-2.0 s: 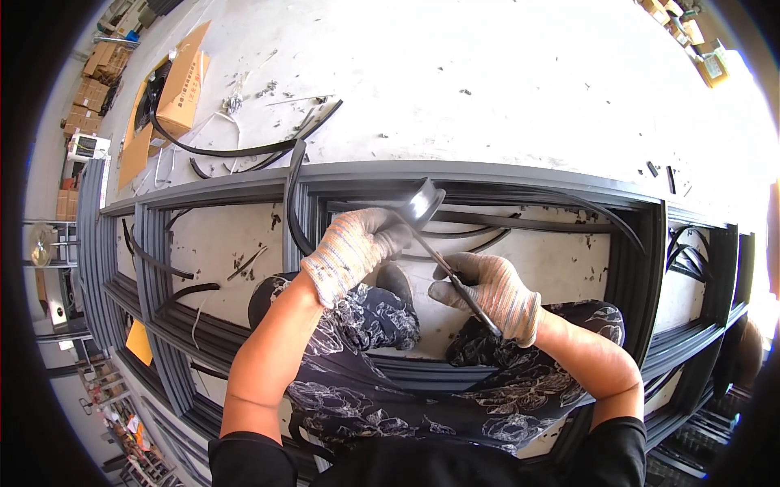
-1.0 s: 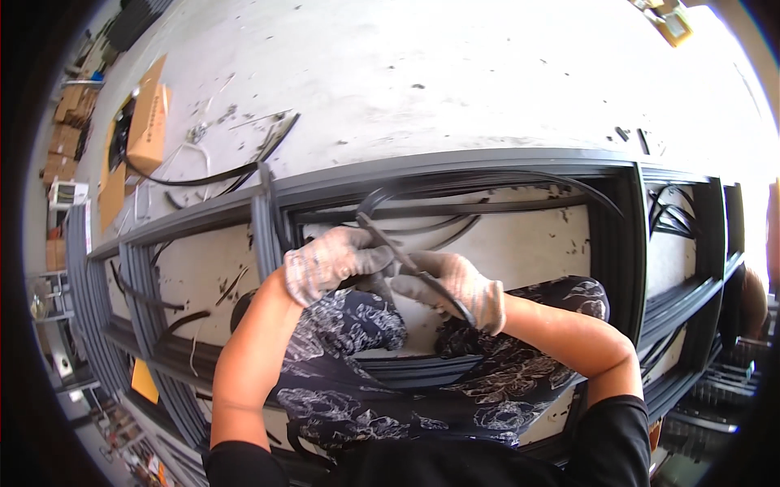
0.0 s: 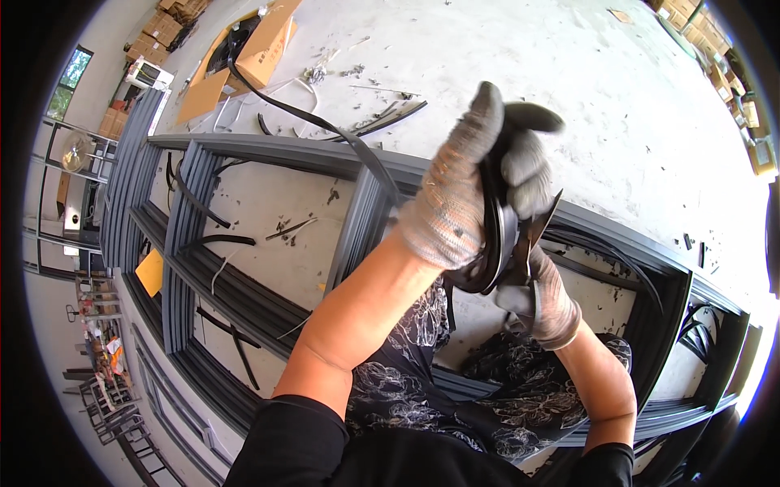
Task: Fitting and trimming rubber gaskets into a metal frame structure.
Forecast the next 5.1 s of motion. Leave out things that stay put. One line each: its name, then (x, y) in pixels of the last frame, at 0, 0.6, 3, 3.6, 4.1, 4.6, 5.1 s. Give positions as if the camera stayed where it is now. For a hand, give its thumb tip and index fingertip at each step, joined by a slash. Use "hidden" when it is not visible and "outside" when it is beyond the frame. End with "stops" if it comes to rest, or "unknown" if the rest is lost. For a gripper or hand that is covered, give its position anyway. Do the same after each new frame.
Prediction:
black-handled scissors: (526, 250) (669, 222) (662, 267) (645, 278) (639, 265) (646, 278) (651, 289)
long black rubber gasket strip: (366, 156) (402, 156) (486, 233) (447, 221) (401, 203) (300, 143) (316, 139)
left hand: (463, 84)/(562, 133) (540, 204)/(525, 177) (457, 239)/(439, 227) (364, 206)/(346, 196) (337, 202)/(329, 193) (368, 174)/(356, 167) (371, 195)/(361, 198)
right hand: (492, 296)/(490, 249) (652, 214)/(650, 194) (662, 255)/(663, 261) (642, 268)/(642, 270) (642, 255)/(638, 257) (656, 256)/(651, 250) (645, 276)/(638, 279)

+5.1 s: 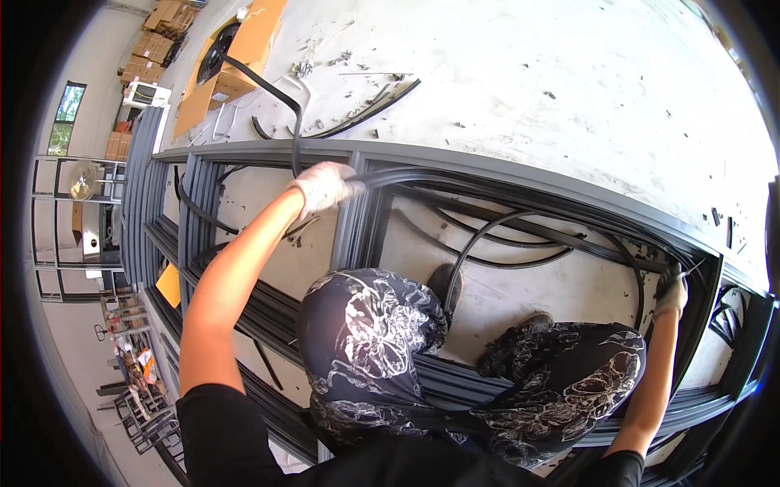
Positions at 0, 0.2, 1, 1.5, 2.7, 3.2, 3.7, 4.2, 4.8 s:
black-handled scissors: (680, 275) (705, 284) (511, 319) (511, 308) (507, 308) (530, 276) (546, 236) (552, 208) (740, 299)
long black rubber gasket strip: (299, 140) (345, 172) (364, 174) (378, 168) (401, 177) (409, 151) (454, 152) (433, 139) (487, 169)
cut black rubber gasket lengths: hidden hidden hidden hidden (587, 210) (539, 213) stops
left hand: (360, 191)/(351, 195) (483, 276)/(492, 262) (495, 275)/(480, 269) (483, 267)/(476, 262) (488, 284)/(479, 286) (497, 238)/(480, 245) (560, 199)/(576, 201) (559, 163)/(577, 156) (457, 181)/(452, 153)
right hand: (673, 260)/(667, 263) (696, 303)/(682, 289) (483, 348)/(493, 306) (489, 333)/(495, 304) (483, 333)/(486, 307) (495, 303)/(509, 273) (511, 264)/(548, 223) (521, 250)/(557, 203) (729, 294)/(724, 272)

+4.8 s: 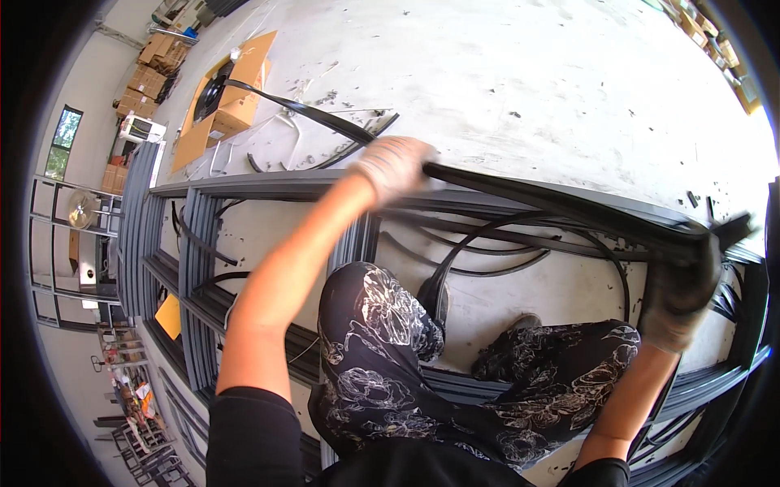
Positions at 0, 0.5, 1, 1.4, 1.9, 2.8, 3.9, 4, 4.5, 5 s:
black-handled scissors: (713, 246) (696, 224) (663, 264) (644, 283) (647, 286) (687, 252) hidden hidden hidden (695, 260)
long black rubber gasket strip: (457, 178) (398, 214) (417, 254) (303, 310) (397, 314) (445, 233) (362, 198) (362, 198) (361, 199) (430, 198)
left hand: (435, 194)/(429, 172) (288, 247)/(274, 231) (338, 310)/(335, 317) (343, 328)/(347, 358) (364, 349)/(352, 346) (341, 251)/(338, 245) (341, 201)/(331, 194) (341, 200)/(331, 194) (336, 202)/(326, 197) (334, 213)/(329, 209)
right hand: (699, 244)/(691, 228) (692, 213)/(693, 217) (654, 224)/(657, 222) (624, 267)/(621, 270) (638, 274)/(632, 266) (670, 250)/(670, 245) (676, 237)/(676, 235) (676, 238)/(676, 236) (672, 228)/(670, 224) (690, 254)/(686, 251)

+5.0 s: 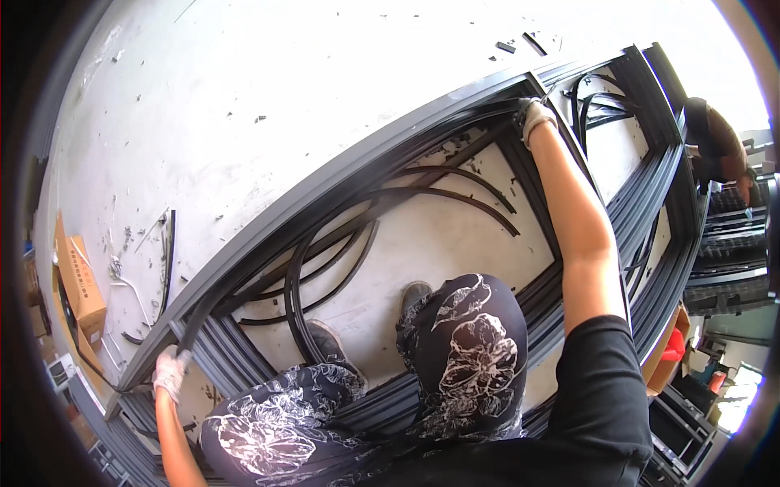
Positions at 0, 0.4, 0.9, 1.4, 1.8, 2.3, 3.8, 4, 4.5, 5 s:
black-handled scissors: (536, 102) (465, 147) (432, 143) (331, 293) (290, 351) (311, 358) (303, 349) (284, 354) (285, 353) (263, 345)
long black rubber gasket strip: (213, 298) (164, 356) (156, 480) (130, 322) (137, 324) (155, 292) (152, 307) (158, 296) (165, 290) (165, 279)
left hand: (185, 355)/(181, 353) (170, 386)/(159, 372) outside (193, 298)/(213, 297) (210, 337)/(224, 339) (254, 340)/(254, 343) (240, 348)/(253, 355) (253, 366)/(264, 364) (248, 362)/(265, 358) (231, 317)/(231, 316)
right hand: (526, 101)/(519, 101) (449, 173)/(441, 163) (370, 261)/(343, 217) (311, 327)/(323, 304) (274, 389)/(282, 351) (292, 385)/(301, 351) (288, 379)/(299, 355) (280, 393)/(278, 352) (277, 380)/(283, 364) (307, 356)/(306, 326)

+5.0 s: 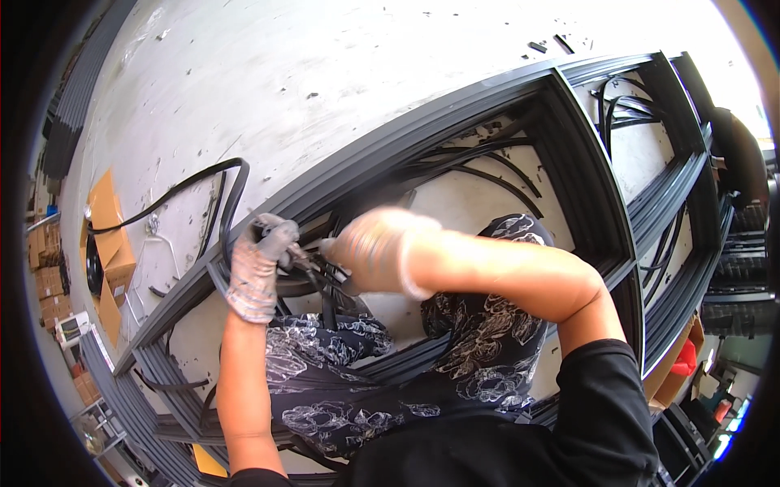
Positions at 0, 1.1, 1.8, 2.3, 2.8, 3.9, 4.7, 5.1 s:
black-handled scissors: (311, 262) (300, 253) (299, 258) (310, 255) (302, 264) (319, 281) (346, 225) hidden
long black rubber gasket strip: (236, 189) (254, 174) (260, 183) (251, 188) (256, 185) (238, 195) (269, 129) (211, 164)
cut black rubber gasket lengths: (457, 152) (437, 172) (608, 319) (563, 318) (526, 314) (550, 352) hidden hidden
left hand: (290, 226)/(287, 231) (291, 227)/(285, 232) (284, 224)/(280, 228) (308, 222)/(299, 224) (292, 229)/(285, 230) (307, 240)/(298, 246) (351, 212)/(341, 211) (359, 269)/(345, 278)
right hand: (349, 274)/(353, 252) (517, 177)/(516, 177) (572, 384)/(581, 384) (496, 408)/(494, 409) (543, 355)/(543, 356) (548, 344)/(538, 357) (543, 338)/(554, 345) (521, 338)/(526, 353)

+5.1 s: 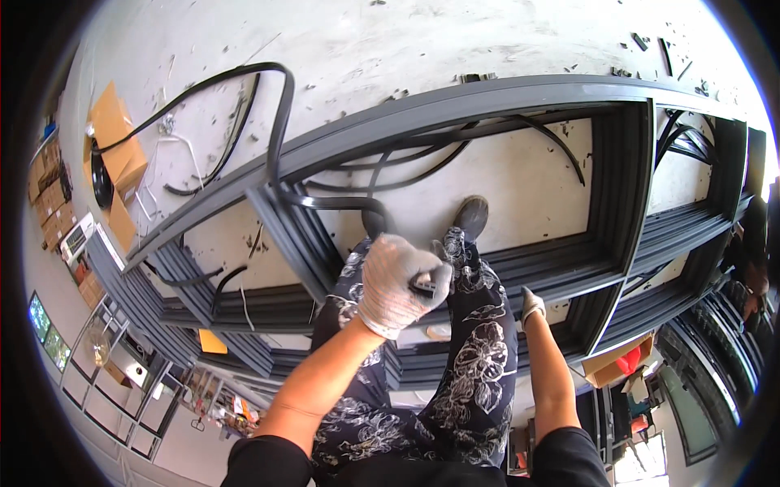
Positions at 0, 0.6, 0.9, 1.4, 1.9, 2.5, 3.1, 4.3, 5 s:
black-handled scissors: hidden hidden hidden hidden hidden (126, 381) (275, 386) (186, 402) (196, 264)
long black rubber gasket strip: (280, 122) (233, 155) (206, 168) (174, 177) (129, 214) (67, 296) (218, 185) (169, 266) (163, 254)
left hand: (443, 270)/(432, 278) (389, 425)/(380, 428) (367, 434)/(349, 433) outside/(390, 484) (280, 486)/(264, 469) (89, 407)/(95, 416) (214, 393)/(209, 365) (177, 370)/(185, 380) (206, 283)/(207, 280)
right hand: (521, 287)/(520, 299) (432, 385)/(436, 366) (380, 430)/(373, 403) outside/(370, 468) (330, 441)/(327, 433) (137, 405)/(135, 370) (273, 397)/(281, 386) (175, 415)/(186, 410) (191, 273)/(202, 265)

